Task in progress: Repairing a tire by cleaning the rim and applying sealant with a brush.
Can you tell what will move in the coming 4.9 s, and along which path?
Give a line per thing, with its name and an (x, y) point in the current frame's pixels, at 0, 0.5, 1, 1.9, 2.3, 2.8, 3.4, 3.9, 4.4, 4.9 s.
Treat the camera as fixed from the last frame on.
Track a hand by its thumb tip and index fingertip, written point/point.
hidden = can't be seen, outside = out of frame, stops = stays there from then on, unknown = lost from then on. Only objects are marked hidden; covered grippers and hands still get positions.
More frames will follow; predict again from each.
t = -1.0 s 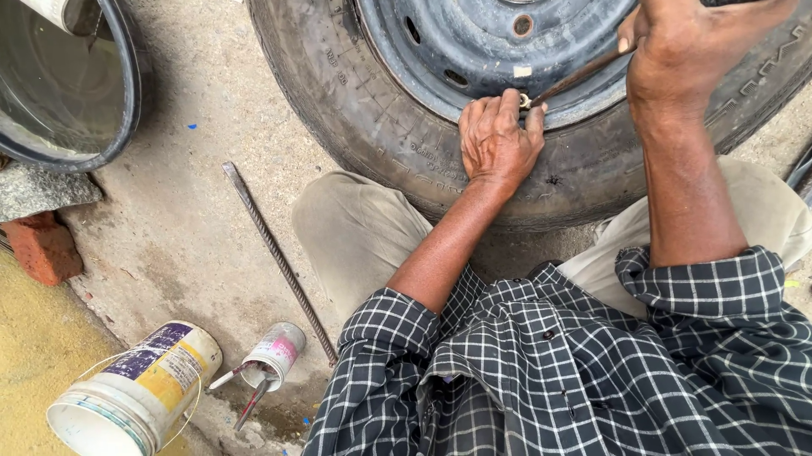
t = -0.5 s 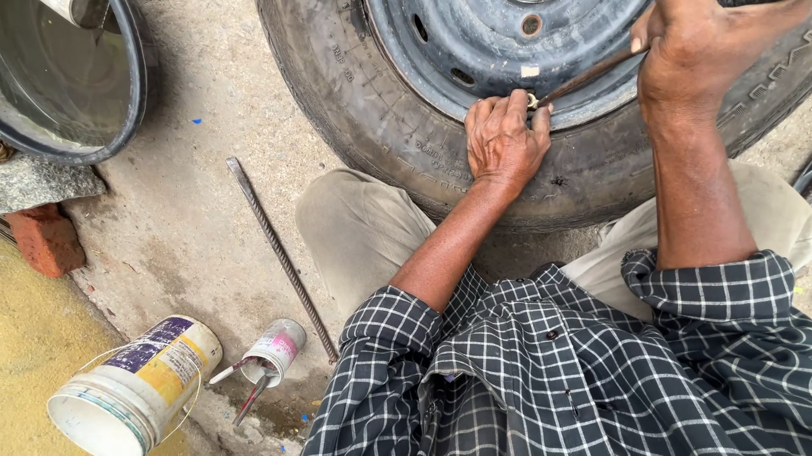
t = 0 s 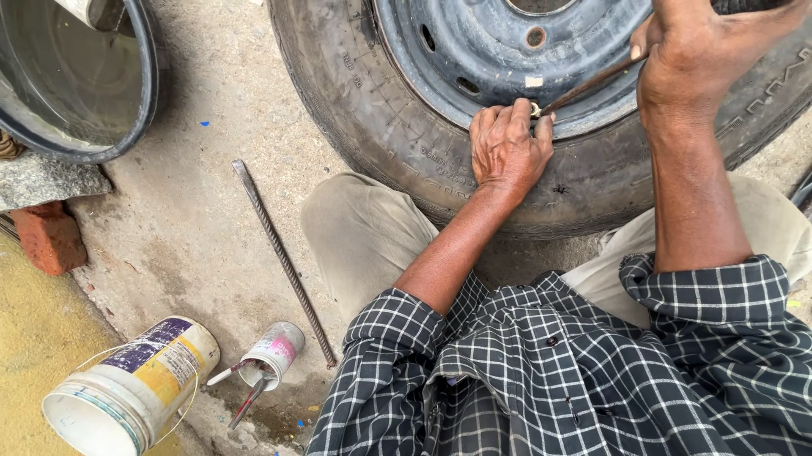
right hand: outside outside/(676, 21) outside outside outside outside/(676, 8) outside outside outside outside

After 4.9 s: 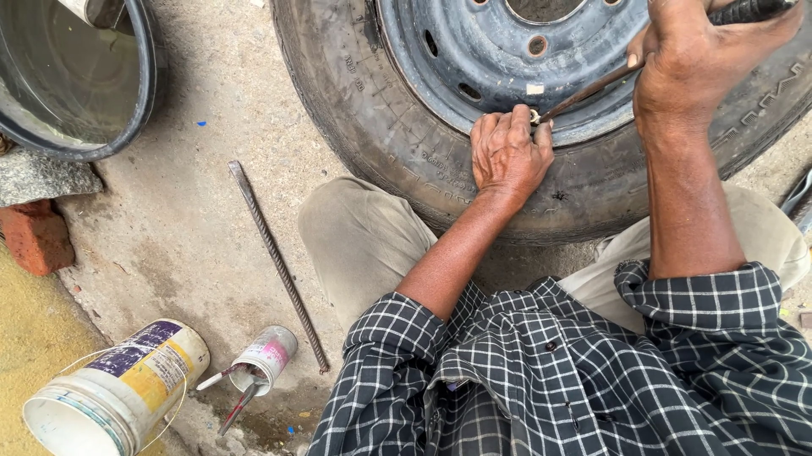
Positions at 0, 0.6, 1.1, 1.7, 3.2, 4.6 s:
long metal tool with black handle: (629, 67) (629, 70) (630, 70) (632, 68) (616, 74) (648, 85)
left hand: (545, 125)/(528, 123) (546, 125)/(528, 123) (547, 126)/(529, 123) (547, 125)/(529, 126) (547, 123)/(527, 124) (563, 126)/(533, 120)
right hand: outside outside outside (676, 1)/outside outside (722, 3)/(712, 27)

